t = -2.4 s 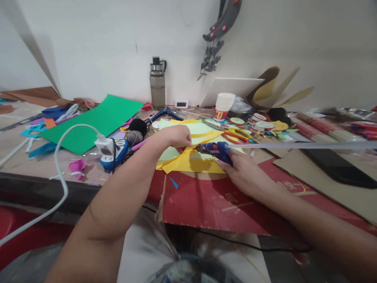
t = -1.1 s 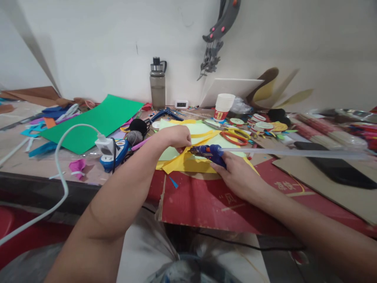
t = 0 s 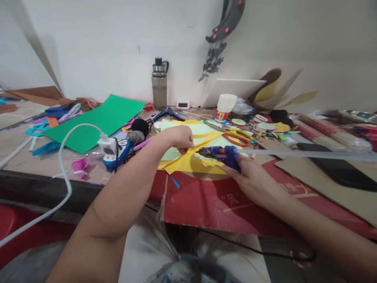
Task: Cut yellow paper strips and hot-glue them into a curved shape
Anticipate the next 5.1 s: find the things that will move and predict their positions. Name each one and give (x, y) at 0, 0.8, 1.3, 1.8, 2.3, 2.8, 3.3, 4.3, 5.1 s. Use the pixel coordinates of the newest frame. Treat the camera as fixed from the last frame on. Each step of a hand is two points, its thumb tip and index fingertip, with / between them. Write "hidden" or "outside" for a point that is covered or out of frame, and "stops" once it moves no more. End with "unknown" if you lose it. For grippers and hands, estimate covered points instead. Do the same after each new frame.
blue hot glue gun: (227, 154) (231, 149) (228, 152) (250, 150) (281, 146) (242, 139) (281, 146) (287, 159) (287, 159)
left hand: (192, 149)/(190, 152) (193, 149)/(189, 153) (194, 149)/(189, 152) (194, 149)/(190, 151) (194, 149)/(195, 149) (193, 149)/(195, 150) (194, 149)/(193, 150) (196, 151)/(194, 149) (196, 149)/(196, 147)

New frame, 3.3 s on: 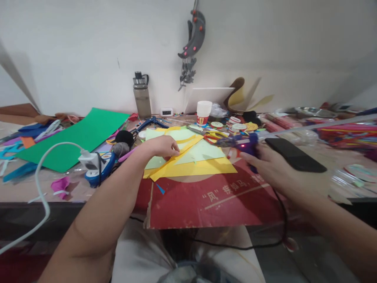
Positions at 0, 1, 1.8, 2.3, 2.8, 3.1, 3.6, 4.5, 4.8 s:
blue hot glue gun: (246, 145) (256, 155) stops
long folded yellow paper strip: (177, 155) (177, 156) (178, 157) (178, 157) (178, 157) (177, 158) (178, 159) (175, 163) (179, 162)
left hand: (177, 156)/(177, 156) (179, 158)/(178, 155) (179, 155)/(180, 153) (175, 161)/(179, 153) (175, 161)/(177, 153) (175, 158)/(175, 155) (174, 162)/(174, 161) (171, 162)/(166, 163) (178, 168)/(173, 162)
right hand: (239, 150)/(239, 150) (257, 140)/(248, 140) (193, 152)/(187, 144) (190, 160)/(186, 147) (186, 162)/(182, 148) (186, 163)/(180, 150) (183, 166)/(178, 150) (182, 174)/(173, 159) (186, 158)/(182, 148)

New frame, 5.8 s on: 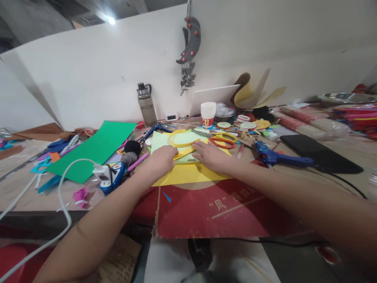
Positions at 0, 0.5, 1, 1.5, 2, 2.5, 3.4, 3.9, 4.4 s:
long folded yellow paper strip: (184, 153) (182, 151) (185, 149) (184, 149) (191, 154) stops
left hand: (171, 161)/(176, 158) (169, 157)/(174, 153) (169, 157)/(175, 151) (167, 157)/(175, 152) (173, 157)/(179, 157) (174, 163)/(178, 155) (170, 164)/(175, 163) (161, 158)/(165, 160) (181, 168)/(180, 156)
right hand: (193, 155)/(190, 148) (192, 154)/(188, 149) (195, 161)/(193, 160) (200, 150)/(192, 144) (207, 152)/(198, 148) (185, 175)/(183, 158) (182, 163)/(180, 152) (181, 174)/(180, 156) (181, 175)/(179, 158)

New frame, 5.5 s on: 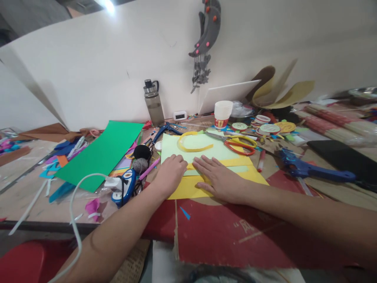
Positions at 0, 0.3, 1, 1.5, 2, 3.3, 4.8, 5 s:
right hand: (196, 185)/(192, 164) (197, 185)/(193, 164) (196, 185)/(193, 163) (197, 184)/(193, 164) (202, 185)/(198, 163) (210, 180)/(206, 161) (318, 180)/(306, 171) (315, 181)/(303, 171)

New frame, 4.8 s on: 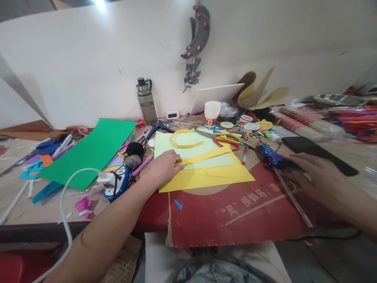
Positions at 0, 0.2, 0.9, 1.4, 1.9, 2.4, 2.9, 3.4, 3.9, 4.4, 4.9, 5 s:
blue hot glue gun: (274, 160) (272, 158) (275, 163) (219, 179) (210, 178) (212, 176) (206, 176) (208, 176) (202, 174) (200, 174) (208, 176) (205, 176)
brown cardboard scrap: (252, 142) (252, 142) (246, 158) (231, 155) stops
right hand: (289, 170)/(280, 163) (287, 171)/(279, 163) (272, 169)/(267, 155) (227, 183)/(214, 174) (218, 179)/(208, 174) (217, 179)/(212, 175) (211, 178)/(208, 176) (214, 177)/(210, 175) (212, 175)/(207, 173) (211, 176)/(206, 174) (215, 178)/(211, 176) (214, 179)/(209, 176)

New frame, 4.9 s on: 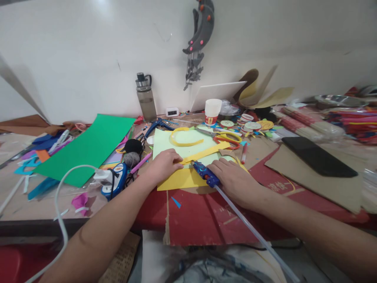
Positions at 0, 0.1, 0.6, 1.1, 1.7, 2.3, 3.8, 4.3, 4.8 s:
blue hot glue gun: (207, 175) (204, 174) (199, 174) (201, 177) (203, 176) (213, 175) (311, 152) (278, 157) hidden
long folded yellow paper strip: (196, 156) (196, 156) (196, 157) (196, 156) (196, 156) (196, 156) (193, 156) (219, 143) (199, 154)
brown cardboard scrap: (231, 154) (231, 154) (231, 154) (231, 154) (231, 154) (231, 154) (279, 149) (262, 142) (262, 142)
left hand: (182, 165)/(182, 164) (182, 165)/(183, 164) (183, 164)/(183, 164) (183, 164)/(183, 163) (183, 165)/(183, 163) (183, 164)/(184, 160) (284, 166)/(269, 144) (228, 147)/(225, 141) (186, 161)/(186, 160)
right hand: (214, 177)/(209, 175) (212, 177)/(207, 175) (208, 176)/(205, 174) (211, 179)/(207, 177) (211, 178)/(208, 176) (225, 179)/(214, 172) (313, 158)/(308, 146) (297, 159)/(284, 152) unknown

